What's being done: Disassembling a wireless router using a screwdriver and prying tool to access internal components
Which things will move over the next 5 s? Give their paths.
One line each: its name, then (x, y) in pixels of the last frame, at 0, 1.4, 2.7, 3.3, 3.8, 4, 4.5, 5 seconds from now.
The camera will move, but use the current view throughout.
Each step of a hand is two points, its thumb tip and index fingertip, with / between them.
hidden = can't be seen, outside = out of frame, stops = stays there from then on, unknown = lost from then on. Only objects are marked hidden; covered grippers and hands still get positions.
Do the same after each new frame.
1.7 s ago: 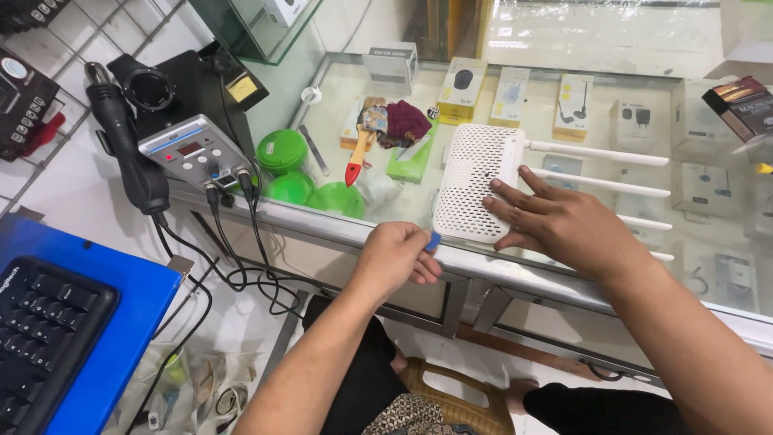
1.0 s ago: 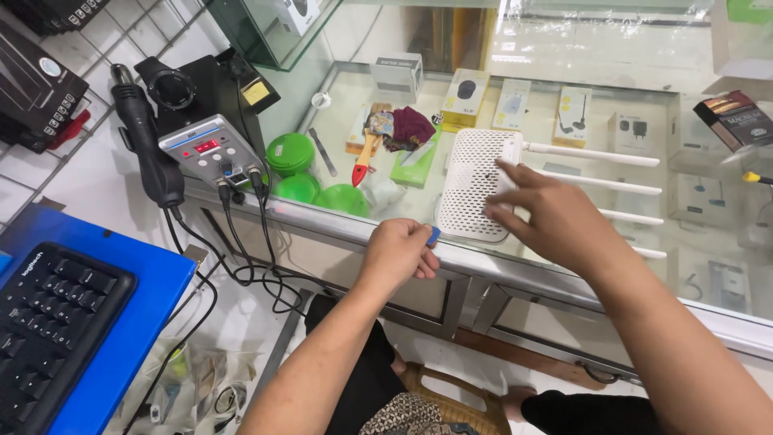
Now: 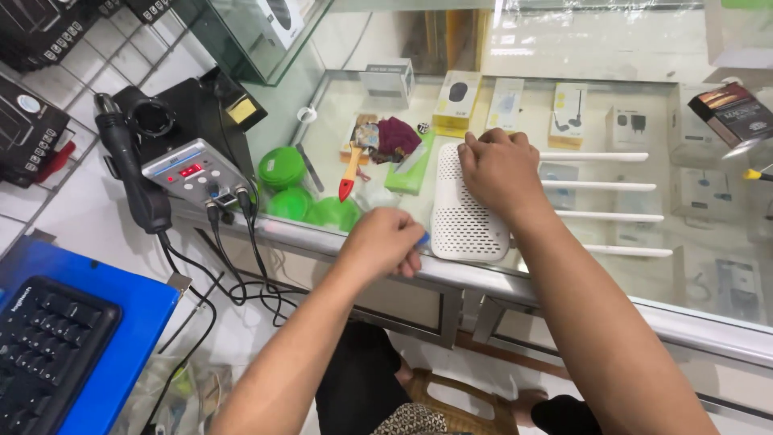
blue prying pick: (423, 240) (448, 266) (444, 264) (430, 255) (414, 272) (424, 277) (429, 274) (420, 266)
white perforated router cover: (466, 205) (471, 214) (470, 215) (471, 226) (465, 217) stops
white router base with four antennas: (475, 209) (479, 218) (478, 219) (479, 228) (473, 223) (470, 225) (467, 221) (466, 220)
left hand: (422, 231)/(423, 248) (443, 269)/(446, 262) (440, 269)/(437, 266) (420, 254)/(425, 247) (414, 278)/(419, 265) (421, 280)/(424, 263) (425, 272)/(426, 266) (412, 256)/(416, 257)
right hand: (465, 146)/(465, 138) (451, 167)/(463, 145) (456, 171)/(462, 146) (444, 179)/(447, 155) (470, 288)/(435, 223) (493, 289)/(464, 233) (486, 276)/(463, 233) (490, 283)/(466, 235)

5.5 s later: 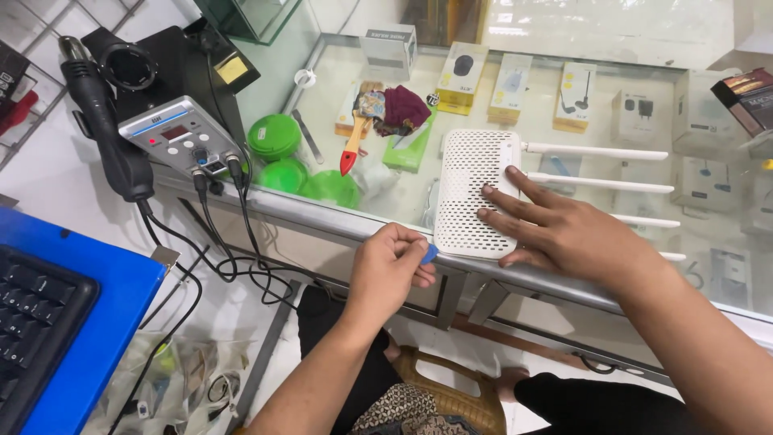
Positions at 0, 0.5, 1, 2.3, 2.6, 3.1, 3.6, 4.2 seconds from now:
blue prying pick: (429, 254) (445, 207) (434, 260) (428, 170) (424, 185) stops
white perforated router cover: (476, 193) (482, 187) (477, 192) (479, 189) (477, 191) (483, 187) (429, 95) (378, 91)
left hand: (423, 241)/(425, 246) (437, 201)/(438, 203) (432, 248)/(432, 252) (422, 161)/(422, 162) (423, 171)/(418, 168) (468, 241)/(466, 203) (369, 107)/(386, 111) (345, 103)/(336, 133)
right hand: (502, 262)/(481, 215) (505, 263)/(484, 214) (503, 260)/(481, 214) (503, 255)/(490, 211) (505, 260)/(491, 219) (499, 259)/(509, 162) (516, 237)/(531, 147) (655, 143)/(641, 151)

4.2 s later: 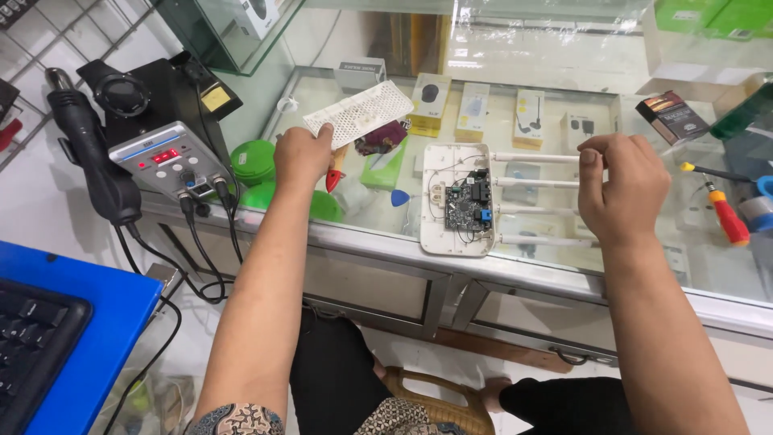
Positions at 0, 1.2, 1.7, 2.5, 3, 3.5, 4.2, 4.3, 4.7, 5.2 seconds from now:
white router base with four antennas: (458, 199) (472, 210) (474, 208) (474, 208) (472, 216) (477, 221) (470, 222) stops
small jar with blue lid: (757, 214) (757, 214) (757, 214) (757, 214) (757, 214) (757, 214) (757, 214) (757, 214) (765, 207) (695, 215)
left hand: (327, 126)/(319, 154) (406, 176)/(405, 181) (416, 166)/(399, 176) (471, 146)/(468, 145) (473, 181)/(467, 179) (479, 184)/(473, 183) (446, 110)/(445, 116) stops
right hand: (596, 151)/(586, 158) (550, 219)/(545, 202) (545, 167)/(534, 161) (537, 184)/(533, 186) (531, 198)/(539, 205) (538, 203)/(541, 207) (574, 135)/(582, 135) (646, 142)/(646, 139) (758, 208)/outside (688, 218)/(704, 198)

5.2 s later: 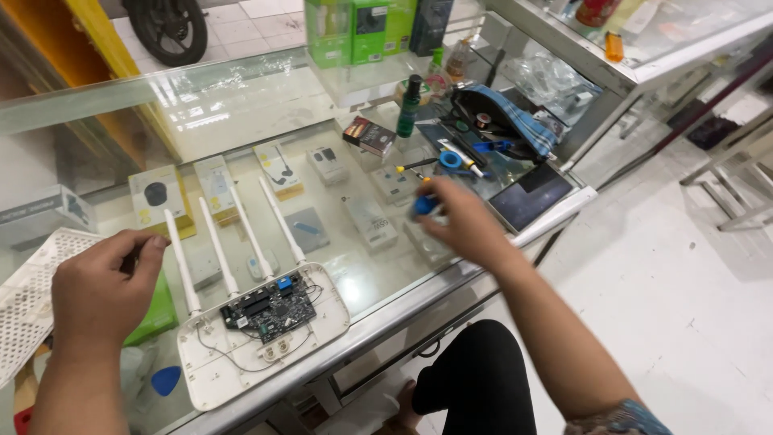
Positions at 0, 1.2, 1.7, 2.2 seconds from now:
small jar with blue lid: (424, 208) (408, 208) stops
white and yellow glue tube: (460, 157) (452, 152) (480, 121) (450, 158)
right hand: (420, 217)/(420, 198) (453, 179)/(442, 145) (486, 133)/(483, 135) (512, 141)/(498, 128)

